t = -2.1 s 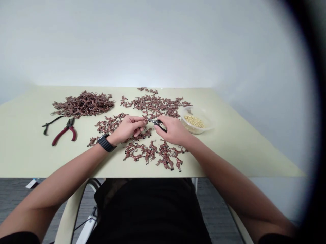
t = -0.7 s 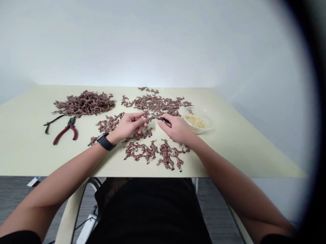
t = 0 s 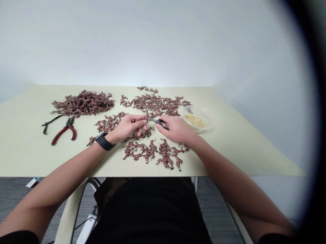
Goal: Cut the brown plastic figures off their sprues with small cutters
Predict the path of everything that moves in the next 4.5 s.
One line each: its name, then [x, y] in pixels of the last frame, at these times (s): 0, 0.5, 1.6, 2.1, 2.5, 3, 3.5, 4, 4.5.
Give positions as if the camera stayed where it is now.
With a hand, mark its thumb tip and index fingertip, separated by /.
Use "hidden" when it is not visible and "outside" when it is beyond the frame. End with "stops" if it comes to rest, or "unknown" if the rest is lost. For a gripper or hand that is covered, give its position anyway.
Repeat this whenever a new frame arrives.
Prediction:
small black-handled pliers: [159, 122] [161, 119] [155, 121] [161, 117] [160, 121] [159, 122] [159, 123] [158, 120] [152, 119]
left hand: [149, 122]/[149, 127] [147, 119]/[149, 123] [147, 124]/[151, 116] [147, 118]/[148, 118] [146, 120]/[148, 120] [145, 121]/[146, 124] [144, 121]/[145, 125] [149, 121]/[151, 119] [148, 122]/[148, 115]
right hand: [157, 125]/[161, 127] [159, 121]/[162, 125] [157, 122]/[159, 130] [158, 120]/[162, 124] [158, 126]/[158, 122] [158, 127]/[156, 122] [159, 128]/[157, 123] [154, 122]/[158, 128] [153, 119]/[156, 128]

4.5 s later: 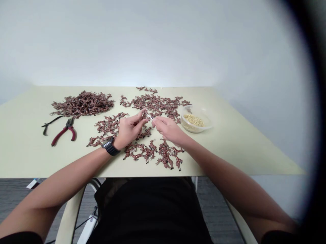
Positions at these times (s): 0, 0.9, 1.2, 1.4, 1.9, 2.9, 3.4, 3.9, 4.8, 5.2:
small black-handled pliers: [152, 119] [158, 119] [157, 119] [158, 119] [158, 122] [159, 119] [158, 120] [163, 117] [158, 122] [158, 122]
left hand: [148, 122]/[148, 115] [147, 117]/[148, 117] [148, 119]/[149, 118] [148, 118]/[151, 118] [142, 121]/[149, 111] [146, 116]/[149, 119] [147, 117]/[150, 119] [144, 116]/[147, 116] [145, 118]/[146, 119] [147, 121]/[151, 115]

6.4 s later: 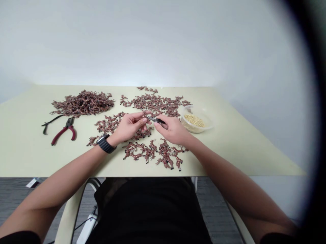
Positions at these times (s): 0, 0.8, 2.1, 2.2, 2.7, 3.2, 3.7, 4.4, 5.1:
left hand: [148, 120]/[152, 116] [148, 119]/[153, 121] [147, 117]/[153, 114] [148, 118]/[153, 116] [148, 120]/[153, 116] [148, 123]/[148, 108] [148, 120]/[153, 112] [147, 121]/[148, 107] [148, 118]/[152, 110]

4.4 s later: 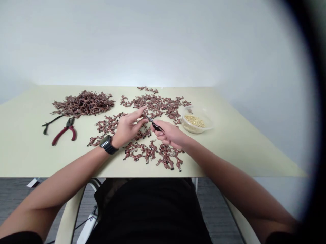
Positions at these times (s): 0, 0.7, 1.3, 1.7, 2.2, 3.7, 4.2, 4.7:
brown plastic deer figure: [145, 115] [147, 117] [147, 118] [148, 118] [148, 118] [82, 89] hidden hidden
left hand: [147, 122]/[148, 107] [148, 119]/[152, 111] [147, 118]/[152, 113] [147, 119]/[151, 113] [147, 119]/[152, 113] [88, 90]/[84, 85] [104, 94]/[102, 88] [139, 116]/[140, 114]
right hand: [153, 120]/[154, 131] [155, 123]/[155, 126] [156, 125]/[155, 124] [155, 125]/[155, 125] [155, 124]/[156, 125] [156, 125]/[157, 120] [155, 129]/[159, 125] [153, 132]/[155, 127]

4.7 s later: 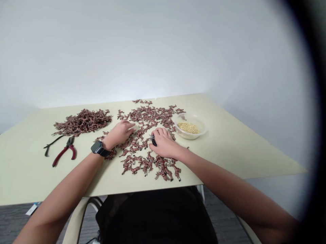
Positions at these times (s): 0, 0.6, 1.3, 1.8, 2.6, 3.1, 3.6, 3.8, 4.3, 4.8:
tiny gold metal ring: hidden hidden hidden hidden hidden hidden [182, 109] [173, 108] [159, 120] [156, 124]
left hand: [135, 129]/[137, 126] [135, 143]/[144, 135] [141, 136]/[142, 132] [142, 138]/[142, 134] stops
right hand: [150, 143]/[152, 137] [118, 156]/[110, 144] [188, 115]/[188, 118] [186, 128]/[183, 130] [182, 125]/[188, 128] [185, 126]/[186, 127] [183, 111]/[182, 112] [173, 111]/[172, 112] [159, 123]/[159, 125] [157, 125]/[158, 128]

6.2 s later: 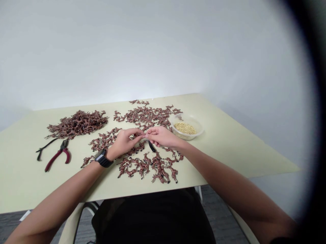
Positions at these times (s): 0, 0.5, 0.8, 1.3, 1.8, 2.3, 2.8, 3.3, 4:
brown plastic deer figure: hidden hidden hidden hidden hidden hidden [137, 139] [138, 133] [143, 133]
left hand: [144, 137]/[146, 135] [144, 136]/[147, 135] [145, 135]/[146, 135] [144, 134]/[140, 135] [143, 134]/[146, 133] [130, 128]/[130, 125] [138, 141]/[136, 138] [139, 136]/[140, 133] [143, 137]/[143, 135]

